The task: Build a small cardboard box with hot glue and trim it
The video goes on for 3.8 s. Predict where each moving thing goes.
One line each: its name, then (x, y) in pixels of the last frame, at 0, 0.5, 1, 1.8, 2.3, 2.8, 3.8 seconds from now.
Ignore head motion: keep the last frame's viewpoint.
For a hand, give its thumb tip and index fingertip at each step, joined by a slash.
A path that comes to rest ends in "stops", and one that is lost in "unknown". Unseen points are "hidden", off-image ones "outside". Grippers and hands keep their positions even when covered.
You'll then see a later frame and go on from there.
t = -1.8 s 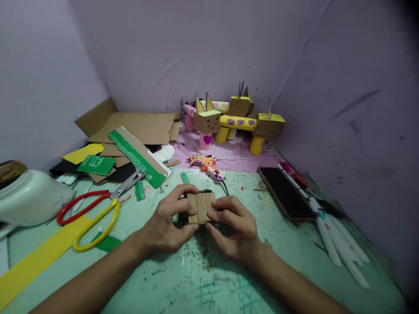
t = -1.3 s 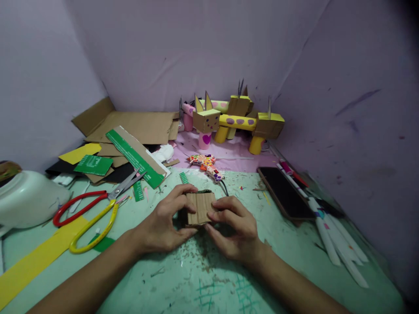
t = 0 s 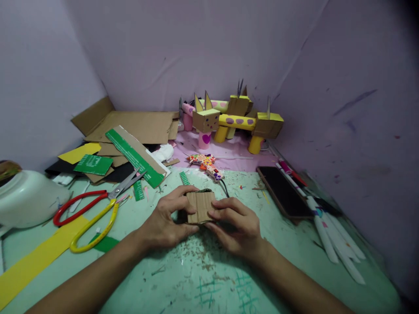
small brown cardboard box: (200, 208) (201, 208) (200, 207) (201, 208) (179, 195) (174, 192) (175, 190)
colorful floral hot glue gun: (204, 163) (204, 163) (204, 163) (204, 163) (204, 163) (213, 150) (220, 196)
left hand: (197, 226)/(192, 217) (197, 226)/(192, 217) (197, 225)/(193, 212) (194, 221)/(188, 201) (176, 196)/(169, 187) (170, 193)/(165, 185) (175, 195)/(170, 187)
right hand: (209, 223)/(211, 218) (211, 222)/(214, 226) (210, 221)/(208, 213) (204, 229)/(209, 185) (216, 168)/(219, 171) (206, 169)/(209, 168) (218, 212)/(212, 203)

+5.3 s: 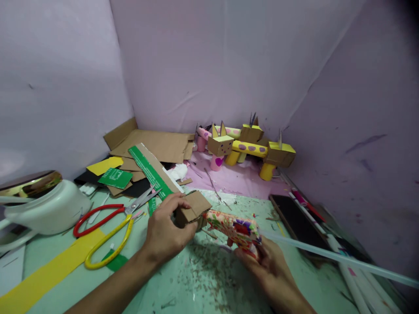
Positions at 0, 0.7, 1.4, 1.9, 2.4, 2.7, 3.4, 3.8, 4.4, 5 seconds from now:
small brown cardboard box: (194, 212) (193, 210) (200, 216) (207, 223) (213, 226) (212, 225) (214, 226) (216, 228) (215, 229) (217, 234)
colorful floral hot glue gun: (237, 230) (241, 224) (237, 190) (212, 182) stops
left hand: (192, 221)/(189, 211) (193, 218)/(188, 208) (195, 228)/(193, 215) (198, 235)/(201, 222) (210, 233)/(208, 221) (207, 232)/(208, 224) (208, 231)/(210, 227) (208, 233)/(210, 230) (209, 234)/(210, 232) (207, 251)/(213, 238)
right hand: (231, 247)/(224, 242) (239, 239)/(233, 240) (236, 203)/(236, 205) (220, 195)/(219, 187) (218, 234)/(218, 222) (219, 232)/(219, 224) (222, 234)/(224, 229) (223, 236)/(223, 232) (220, 234)/(221, 231) (223, 250)/(224, 246)

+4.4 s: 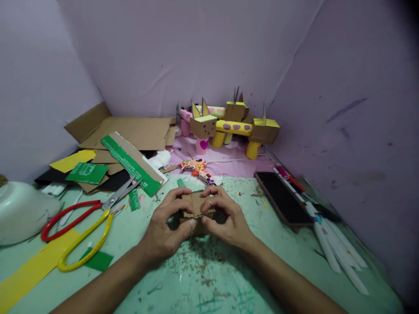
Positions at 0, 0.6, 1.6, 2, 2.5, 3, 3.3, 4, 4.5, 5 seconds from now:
left hand: (191, 219)/(192, 217) (190, 235)/(195, 223) (188, 238)/(193, 227) (185, 236)/(192, 227) (185, 236)/(192, 226) (185, 237)/(192, 228) (187, 236)/(192, 226) (187, 236)/(192, 227) (185, 235)/(191, 227) (190, 236)/(191, 229)
right hand: (202, 218)/(203, 215) (205, 232)/(206, 229) (207, 235)/(206, 234) (207, 236)/(206, 234) (208, 235)/(205, 234) (209, 235)/(203, 235) (208, 236)/(204, 235) (211, 236)/(212, 234) stops

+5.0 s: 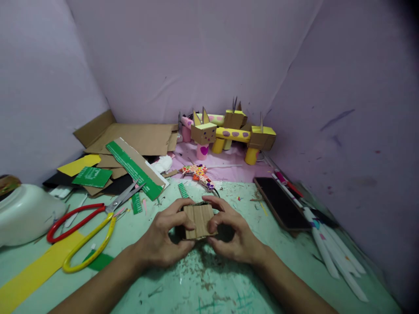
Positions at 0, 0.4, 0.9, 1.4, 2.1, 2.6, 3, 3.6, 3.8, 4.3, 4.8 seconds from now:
left hand: (190, 239)/(192, 232) (189, 239)/(191, 232) (190, 239)/(192, 232) (191, 239)/(192, 233) (190, 239)/(193, 229) (188, 242)/(193, 227) (188, 242)/(192, 227) (191, 246)/(194, 228) (195, 246)/(197, 228) unknown
right hand: (210, 240)/(212, 237) (202, 245)/(213, 235) (201, 241)/(212, 234) (201, 241)/(212, 234) (205, 241)/(212, 233) (205, 240)/(213, 233) (205, 240)/(213, 232) (204, 240)/(214, 233) (204, 237)/(216, 233) (172, 227)/(169, 236) outside

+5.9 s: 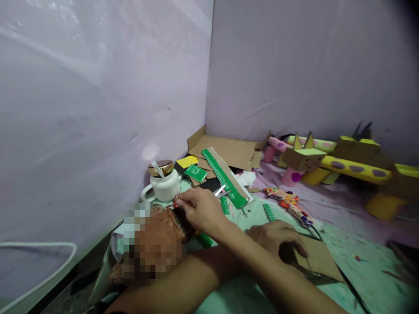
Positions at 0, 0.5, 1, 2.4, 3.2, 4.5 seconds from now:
small brown cardboard box: (314, 261) (305, 254) stops
reddish-brown model boat: (156, 242) (254, 189) (309, 199) (285, 188) (254, 162) (264, 153)
left hand: (303, 271)/(305, 261) (308, 303)/(310, 233) (268, 199)/(276, 199) (271, 209)/(260, 186) (266, 200)/(241, 173) (233, 175)/(227, 181)
right hand: (179, 201)/(175, 206) (267, 161)/(258, 166) (311, 163)/(298, 165) (307, 213)/(306, 190) (248, 183)/(254, 158) (274, 157)/(259, 163)

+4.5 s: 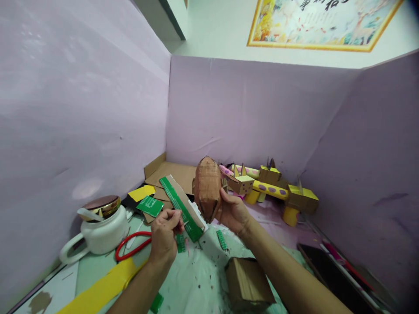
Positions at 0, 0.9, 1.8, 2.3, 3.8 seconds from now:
reddish-brown model boat: (208, 188) (194, 204) (196, 190) (90, 285) (68, 309)
left hand: (184, 209)/(180, 216) (178, 212)/(183, 197) (187, 213)/(196, 219) (212, 236)/(211, 230) (242, 261)/(239, 238)
right hand: (217, 189)/(208, 194) (220, 205)/(197, 191) (201, 187)/(199, 183) (117, 253)/(113, 256) outside/(260, 251)

